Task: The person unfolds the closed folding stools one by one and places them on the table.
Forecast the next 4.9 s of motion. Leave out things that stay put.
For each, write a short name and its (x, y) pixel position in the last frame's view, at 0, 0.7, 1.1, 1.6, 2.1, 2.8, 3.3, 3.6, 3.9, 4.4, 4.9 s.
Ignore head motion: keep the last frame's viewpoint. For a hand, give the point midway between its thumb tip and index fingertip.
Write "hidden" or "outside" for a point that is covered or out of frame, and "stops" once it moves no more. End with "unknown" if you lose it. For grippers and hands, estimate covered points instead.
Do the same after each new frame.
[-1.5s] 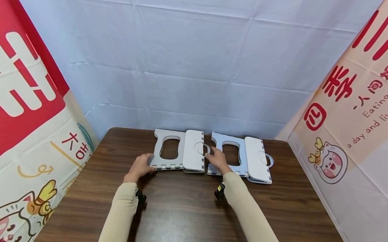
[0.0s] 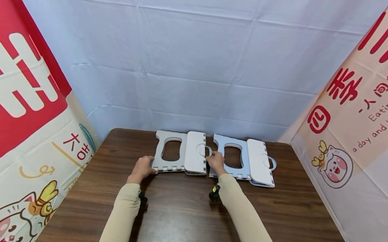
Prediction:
left hand: (160, 165) (160, 167) (160, 169) (160, 171) (160, 171) (160, 173) (160, 174) (160, 174) stops
right hand: (214, 154) (216, 154) (216, 155) (217, 154) (217, 153) (216, 150) (215, 147) (214, 146) (213, 144) (212, 142) (209, 140)

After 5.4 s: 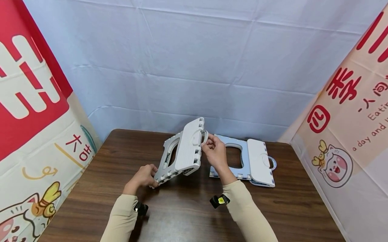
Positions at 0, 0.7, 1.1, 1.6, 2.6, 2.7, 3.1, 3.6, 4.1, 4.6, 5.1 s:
grey and white folding stool: (180, 150) (179, 149) (178, 148) (177, 148) (171, 147) (171, 147) (168, 146) stops
left hand: (162, 179) (163, 180) (165, 181) (164, 182) (166, 181) (166, 181) (168, 181) (167, 182) (167, 181) (168, 175) (169, 170)
right hand: (208, 139) (203, 135) (200, 132) (194, 130) (181, 130) (181, 130) (176, 129) (172, 129) stops

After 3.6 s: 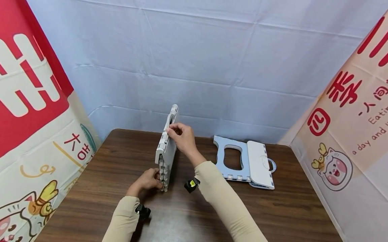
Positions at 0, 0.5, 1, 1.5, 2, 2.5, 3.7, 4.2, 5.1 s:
left hand: (166, 183) (167, 182) (167, 176) (168, 171) stops
right hand: (173, 129) (172, 129) (173, 129) (172, 129) (173, 129) (174, 131) (178, 153) (175, 162) (170, 170)

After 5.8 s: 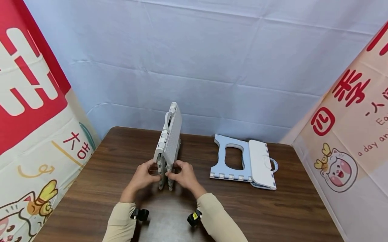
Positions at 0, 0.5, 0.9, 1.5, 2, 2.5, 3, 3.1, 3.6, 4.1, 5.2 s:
left hand: (166, 169) (164, 167) (164, 168) (163, 167) (161, 166) (160, 165) (159, 165) (158, 165) (157, 164) (156, 163) (154, 163)
right hand: (172, 169) (176, 169) (177, 168) (179, 167) (180, 167) (181, 167) (182, 166) (182, 166) (183, 165) stops

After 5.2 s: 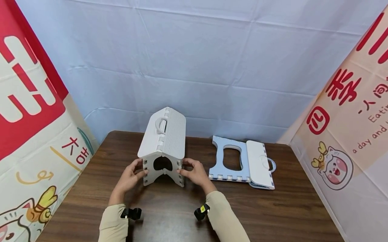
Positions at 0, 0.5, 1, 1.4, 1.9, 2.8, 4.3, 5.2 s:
left hand: (152, 165) (151, 164) (150, 164) (148, 165) (143, 160) (147, 152) (161, 147) (162, 150)
right hand: (184, 166) (183, 166) (183, 166) (187, 161) (189, 156) (186, 147) (172, 147) (171, 149)

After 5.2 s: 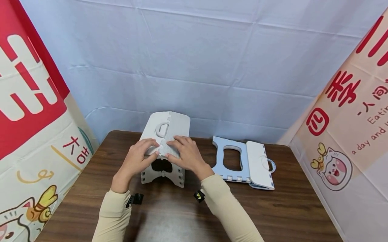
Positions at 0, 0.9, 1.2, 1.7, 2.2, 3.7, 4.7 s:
left hand: (163, 150) (167, 154) (174, 153) (187, 152) (201, 154) (218, 167) (219, 172)
right hand: (172, 149) (181, 149) (189, 149) (202, 149) (213, 151) (239, 160) (248, 163)

